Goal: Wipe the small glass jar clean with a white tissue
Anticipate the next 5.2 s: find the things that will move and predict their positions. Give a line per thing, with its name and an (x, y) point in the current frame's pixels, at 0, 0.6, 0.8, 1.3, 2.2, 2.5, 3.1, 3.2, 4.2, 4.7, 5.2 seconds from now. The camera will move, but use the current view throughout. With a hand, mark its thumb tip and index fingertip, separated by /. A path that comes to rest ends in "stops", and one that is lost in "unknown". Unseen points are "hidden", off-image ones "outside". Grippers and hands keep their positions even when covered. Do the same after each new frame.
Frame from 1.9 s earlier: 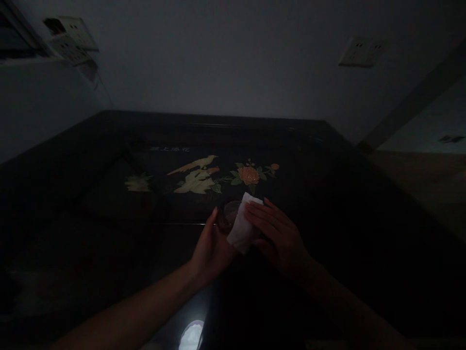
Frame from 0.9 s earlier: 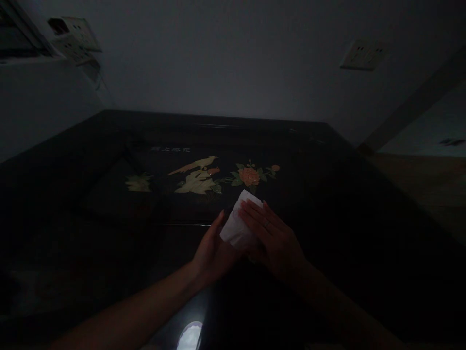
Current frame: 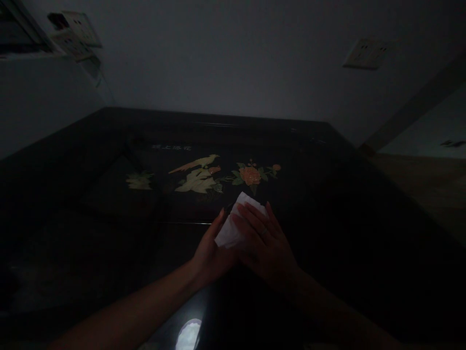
small glass jar: (240, 223) (235, 219) (241, 221) (240, 223) (242, 225) (241, 225) (239, 219) (242, 222) (233, 217) (248, 231) (243, 229)
white tissue: (240, 221) (247, 224) (242, 232) (252, 221) (244, 228) (252, 219) (243, 233) (242, 233) (254, 220) (250, 225) (243, 231)
left hand: (225, 213)/(244, 214) (226, 208)/(242, 205) (228, 210)/(246, 212) (230, 212)/(245, 210) (233, 216)/(248, 217) (230, 214)/(244, 211) (227, 210)/(243, 213) (230, 212)/(245, 215) (223, 207)/(241, 204) (237, 218)/(250, 222) (233, 219)/(246, 220)
right hand: (234, 251)/(232, 217) (251, 246)/(237, 224) (247, 259)/(232, 233) (256, 237)/(242, 218) (246, 249)/(231, 228) (256, 233)/(241, 214) (250, 252)/(235, 235) (248, 253)/(233, 236) (258, 232)/(244, 212) (255, 232)/(242, 206) (244, 252)/(227, 234)

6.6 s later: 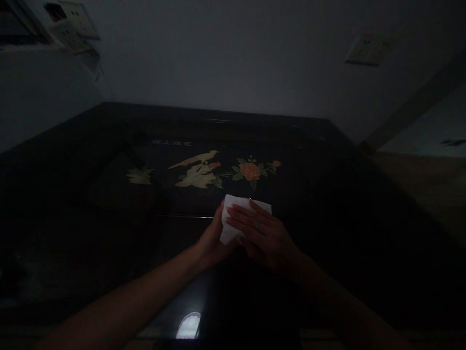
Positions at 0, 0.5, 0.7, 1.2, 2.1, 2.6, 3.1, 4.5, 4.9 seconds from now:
small glass jar: (240, 217) (236, 213) (245, 221) (240, 217) (247, 221) (244, 220) (232, 208) (231, 210) (251, 222)
white tissue: (243, 218) (250, 208) (246, 210) (243, 217) (257, 212) (243, 225) (253, 213) (254, 213) (263, 211)
left hand: (228, 205)/(243, 208) (228, 201)/(248, 202) (234, 205)/(252, 207) (228, 203)/(248, 206) (235, 204)/(254, 207) (231, 204)/(253, 211) (223, 199)/(243, 196) (224, 200)/(241, 197) (233, 205)/(254, 211)
right hand: (242, 237)/(226, 221) (258, 220)/(243, 200) (253, 221)/(240, 199) (240, 239)/(225, 217) (259, 224)/(247, 196) (246, 252)/(230, 222) (257, 232)/(242, 208) (261, 231)/(245, 205) (267, 216)/(249, 201)

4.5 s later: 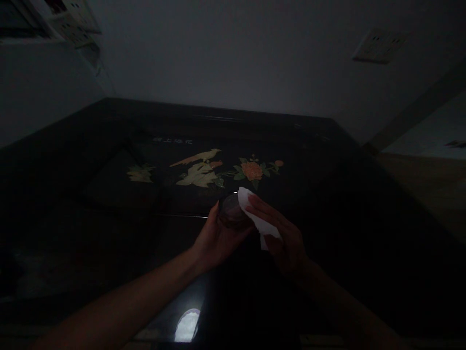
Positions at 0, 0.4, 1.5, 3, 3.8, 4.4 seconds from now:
small glass jar: (233, 211) (253, 225) (243, 215) (232, 212) (251, 223) (235, 212)
white tissue: (258, 217) (267, 214) (247, 233) (255, 224) (257, 215) (257, 216)
left hand: (225, 201)/(243, 199) (235, 206)/(257, 213) (237, 205)/(253, 215) (223, 200)/(247, 201) (241, 210)/(254, 211) (224, 201)/(246, 197)
right hand: (265, 236)/(248, 208) (272, 220)/(252, 204) (252, 273)/(231, 232) (264, 261)/(245, 218) (259, 234)/(247, 204) (260, 238)/(250, 207)

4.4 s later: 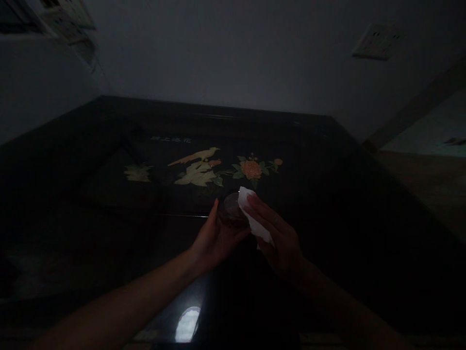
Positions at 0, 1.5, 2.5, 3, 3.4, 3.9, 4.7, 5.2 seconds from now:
small glass jar: (233, 211) (242, 219) (231, 205) (235, 205) (238, 209) (241, 211) (264, 191) (294, 171)
white tissue: (254, 215) (245, 222) (261, 209) (275, 199) (289, 213) (295, 214) (291, 213) (291, 213)
left hand: (222, 200)/(244, 196) (231, 203)/(252, 205) (218, 193)/(239, 191) (219, 194)/(236, 193) (224, 198)/(242, 198) (233, 199)/(246, 199) (279, 193)/(268, 172) (313, 184)/(305, 154)
right hand: (257, 238)/(247, 207) (248, 251)/(231, 217) (262, 213)/(251, 203) (284, 190)/(279, 188) (302, 207)/(298, 184) (315, 201)/(307, 187) (304, 229)/(309, 198) (303, 231)/(308, 197)

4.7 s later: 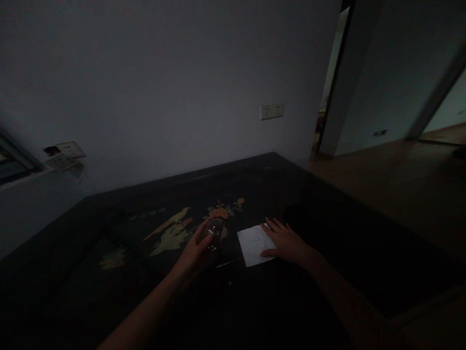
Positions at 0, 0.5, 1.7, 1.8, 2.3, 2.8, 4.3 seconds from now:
small glass jar: (216, 234) (242, 207) (247, 212) stops
white tissue: (256, 244) (256, 244) (256, 244) (256, 244) (256, 244) (255, 244) (245, 242)
left hand: (213, 234)/(213, 218) (252, 214)/(241, 193) (253, 218)/(244, 197) (253, 218)/(243, 198) (251, 218)/(242, 198) (251, 240)/(253, 224) (215, 267)/(220, 276)
right hand: (261, 255)/(262, 225) (260, 258)/(261, 225) (257, 255)/(259, 224) (256, 255)/(258, 224) (255, 255)/(256, 223) (264, 255)/(259, 224) (215, 250)/(225, 260)

